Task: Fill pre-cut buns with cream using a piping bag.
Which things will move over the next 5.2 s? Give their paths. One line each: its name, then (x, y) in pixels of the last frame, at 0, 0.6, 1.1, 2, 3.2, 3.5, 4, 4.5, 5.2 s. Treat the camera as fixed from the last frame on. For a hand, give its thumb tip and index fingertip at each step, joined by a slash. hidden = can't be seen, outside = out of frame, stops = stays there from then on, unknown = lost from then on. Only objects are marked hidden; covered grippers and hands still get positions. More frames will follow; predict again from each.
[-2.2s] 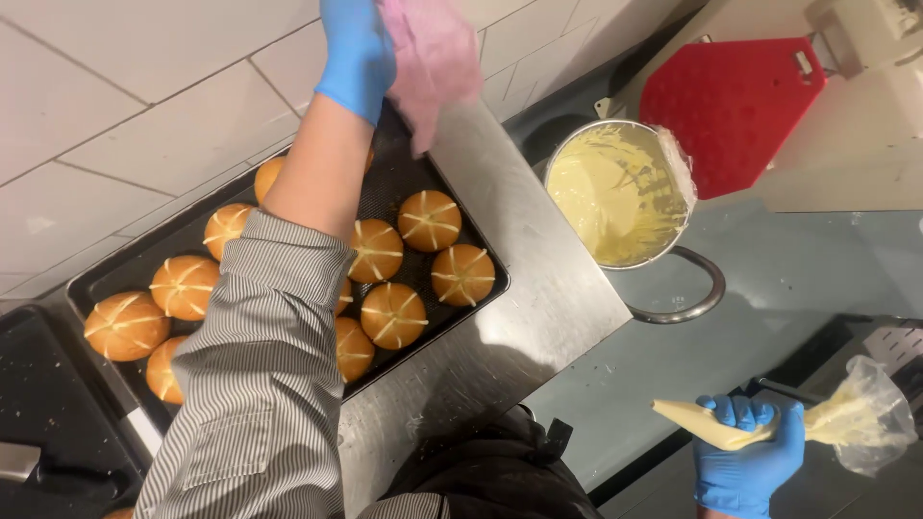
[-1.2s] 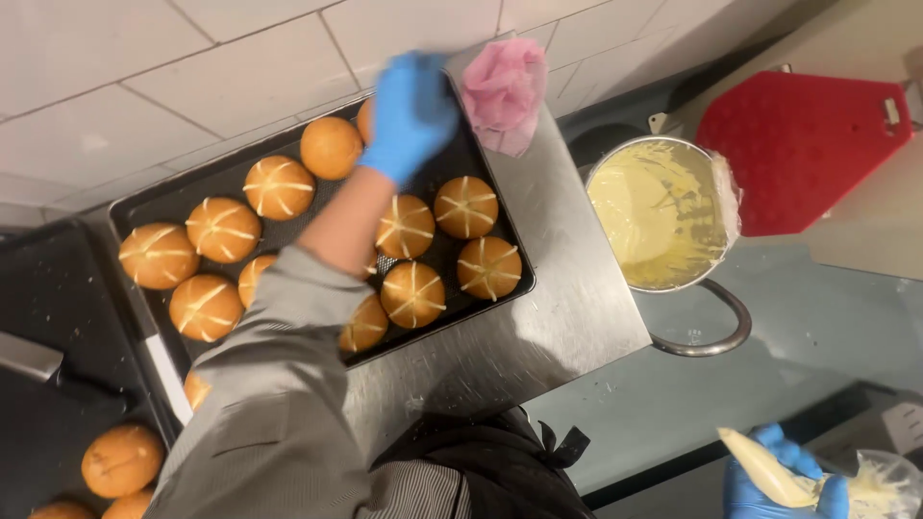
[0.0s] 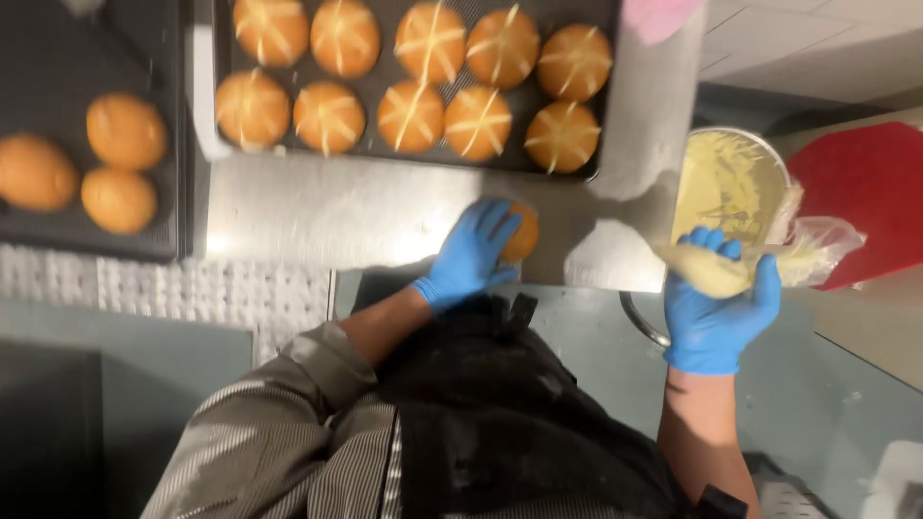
clear piping bag of cream: (750, 268) (643, 218) (628, 221) (599, 193) (603, 183) (608, 184) (599, 189) (592, 178) (580, 183)
left hand: (511, 275)/(515, 219) (504, 263)/(503, 228) (509, 267)/(508, 231) (485, 264)/(491, 234) (479, 264)/(498, 228) (487, 240)/(513, 205) (473, 266)/(496, 232) (483, 238)/(515, 213) (481, 262)/(489, 223)
right hand: (769, 260)/(736, 252) (629, 207)/(615, 205) (604, 215)/(592, 212) (560, 194)/(546, 213) (557, 204)/(550, 211) (562, 199)/(550, 204) (552, 206)/(541, 212) (552, 198)/(542, 204) (540, 200)/(530, 209)

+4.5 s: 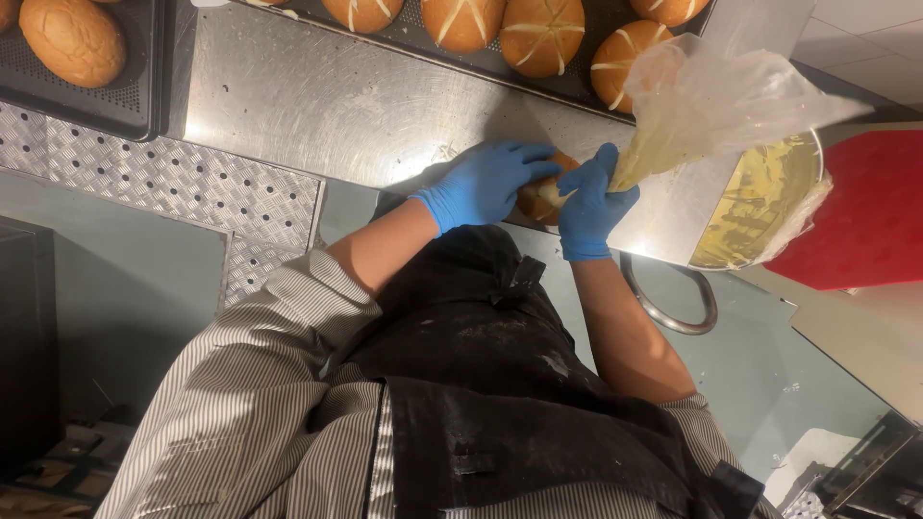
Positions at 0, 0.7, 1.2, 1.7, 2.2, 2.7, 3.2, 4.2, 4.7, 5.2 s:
clear piping bag of cream: (652, 147) (635, 150) (638, 150) (729, 188) (674, 163) (679, 155) (745, 238) (674, 158) (827, 270) (830, 364)
round pre-cut bun: (547, 189) (539, 194) (538, 196) (567, 195) (570, 196) (572, 203) (563, 202) (561, 192) (567, 191) (610, 55)
left hand: (509, 192)/(553, 170) (504, 219)/(523, 176) (500, 216)/(512, 181) (536, 230)/(546, 191) (539, 240)/(547, 194) (519, 205)/(569, 170) (508, 219)/(547, 190) (519, 222)/(527, 186) (544, 205)/(552, 193) (562, 41)/(578, 31)
right hand: (599, 161)/(587, 166) (585, 161)/(570, 168) (588, 161)/(575, 172) (703, 167)/(659, 192) (613, 176)/(598, 189) (627, 170)/(609, 186) (715, 214)/(678, 244) (625, 163)/(605, 185) (811, 250)/(758, 266) (824, 348)/(761, 348)

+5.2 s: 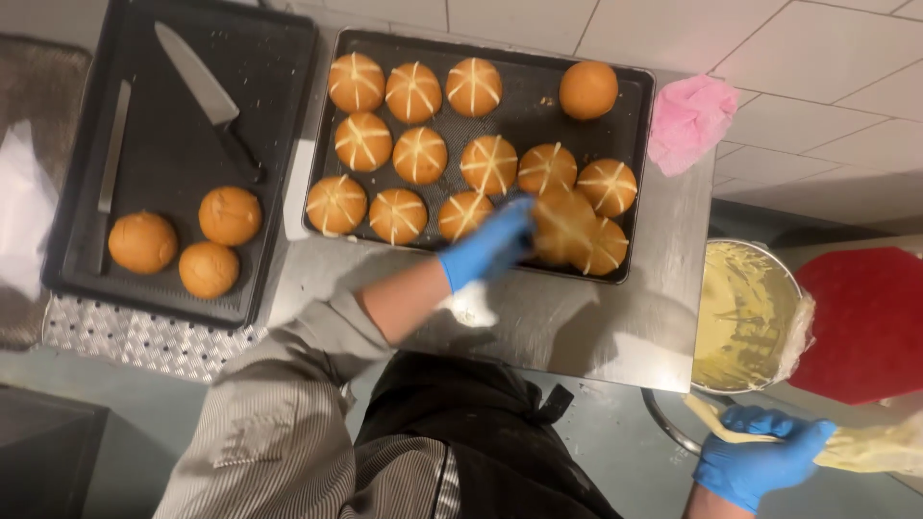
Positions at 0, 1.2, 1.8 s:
clear piping bag of cream: (836, 447) (768, 478) (668, 438)
round pre-cut bun: (562, 226) (564, 120) (564, 120)
left hand: (534, 216)/(545, 207) (613, 86)/(611, 77) (655, 392)/(678, 398)
right hand: (823, 431)/(771, 439) (757, 460)/(716, 464) (662, 396)/(658, 416)

